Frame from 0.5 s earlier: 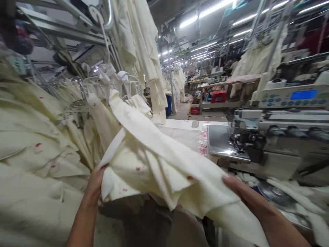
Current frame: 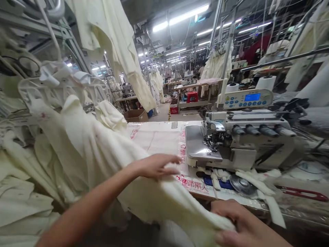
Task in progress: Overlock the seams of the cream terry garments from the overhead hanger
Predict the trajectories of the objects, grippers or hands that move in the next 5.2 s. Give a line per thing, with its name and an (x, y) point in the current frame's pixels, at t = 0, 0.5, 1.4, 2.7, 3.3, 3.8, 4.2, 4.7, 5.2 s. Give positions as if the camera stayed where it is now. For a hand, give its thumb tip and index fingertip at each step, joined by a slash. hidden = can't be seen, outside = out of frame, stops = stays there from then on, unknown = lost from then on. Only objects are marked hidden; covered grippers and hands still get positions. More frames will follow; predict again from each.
cream terry garment: (129, 175) (117, 156) (139, 153) (152, 151) (153, 154) (156, 153) (156, 151) (161, 149) (160, 151)
left hand: (178, 175)/(184, 172) (164, 183)/(153, 177) (214, 153)/(213, 155) (208, 146)/(208, 148) (221, 171)/(226, 171) (207, 146)/(206, 147) (208, 148)/(206, 150) (207, 144)/(205, 147) (220, 173)/(225, 169)
right hand: (214, 233)/(219, 234) (232, 223)/(232, 223) (222, 154)/(219, 155) (229, 154)/(226, 151) (227, 164)/(224, 171) (226, 161)/(228, 169) (225, 163)/(217, 152) (225, 160)/(218, 153) (231, 170)/(230, 160)

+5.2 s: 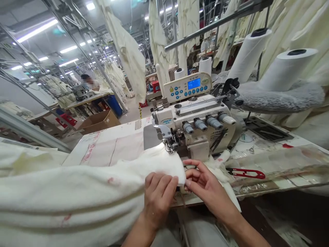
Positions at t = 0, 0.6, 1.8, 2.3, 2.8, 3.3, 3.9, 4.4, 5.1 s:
cream terry garment: (87, 199) (90, 197) (54, 202) (53, 210) (49, 164) (46, 137) (46, 137) (46, 137) hidden
cream terry garment: hidden hidden hidden hidden hidden outside (52, 237) (59, 226) (55, 203)
left hand: (176, 188)/(180, 182) (161, 148)/(159, 145) (136, 142)/(132, 139) (172, 187)/(165, 177) unknown
right hand: (186, 179)/(185, 165) (189, 182)/(183, 179) (178, 185)/(174, 181) (195, 174)/(190, 169) unknown

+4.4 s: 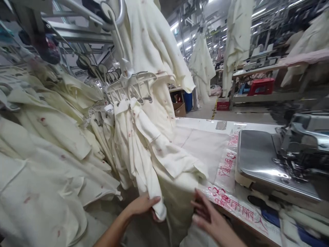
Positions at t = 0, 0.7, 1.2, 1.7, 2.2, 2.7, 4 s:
cream terry garment: (159, 158) (172, 146) (173, 151) (182, 153) (181, 153) (184, 154) (181, 152)
left hand: (162, 192)/(161, 196) (245, 139)/(241, 133) (289, 176)/(287, 180) (286, 171)/(287, 177) (284, 171)/(286, 177) (289, 174)/(288, 177) (302, 214)/(320, 218)
right hand: (193, 210)/(189, 189) (325, 207)/(305, 196) (327, 186)/outside outside/(328, 188) outside (326, 210)/(316, 205) outside

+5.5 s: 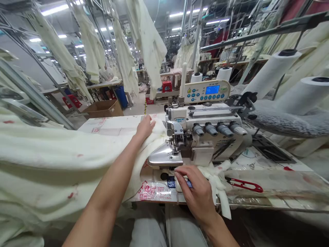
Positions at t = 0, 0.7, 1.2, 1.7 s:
cream terry garment: (75, 161) (65, 174) (58, 181) (58, 181)
left hand: (154, 122)/(152, 121) (182, 179)/(180, 171) unknown
right hand: (180, 175)/(176, 173) (197, 166)/(190, 167) unknown

